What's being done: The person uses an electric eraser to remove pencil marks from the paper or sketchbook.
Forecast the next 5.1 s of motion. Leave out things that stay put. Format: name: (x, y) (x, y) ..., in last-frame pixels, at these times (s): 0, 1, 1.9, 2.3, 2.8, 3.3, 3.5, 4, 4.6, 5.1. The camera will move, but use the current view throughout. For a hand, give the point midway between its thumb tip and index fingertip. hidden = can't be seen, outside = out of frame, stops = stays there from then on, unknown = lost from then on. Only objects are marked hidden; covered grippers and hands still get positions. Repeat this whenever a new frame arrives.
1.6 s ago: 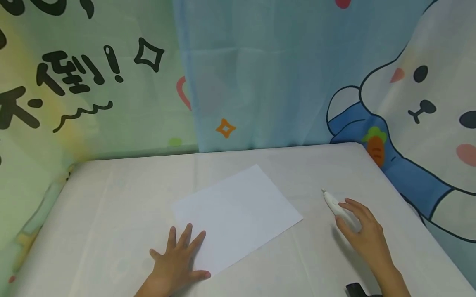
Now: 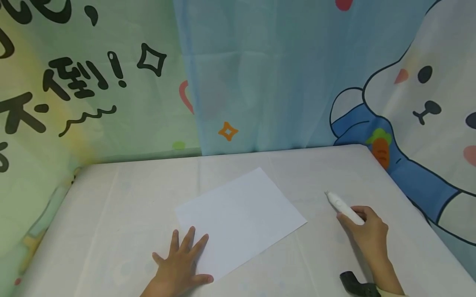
white electric eraser: (345, 209) (341, 204) (327, 205) (321, 202) (312, 201) (304, 200) (300, 199) (293, 196) (283, 195) (279, 193)
right hand: (353, 206) (345, 197) (330, 200) (324, 197) (317, 196) (309, 196) (305, 196) (298, 192) (288, 191) (285, 189)

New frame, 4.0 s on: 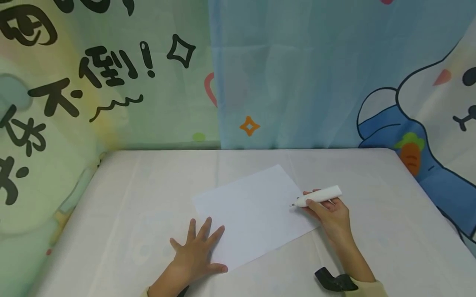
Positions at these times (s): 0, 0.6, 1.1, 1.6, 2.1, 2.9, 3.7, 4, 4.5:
white electric eraser: (318, 196) (306, 195) (303, 193) (300, 194) stops
right hand: (320, 193) (309, 191) (305, 189) (305, 192) stops

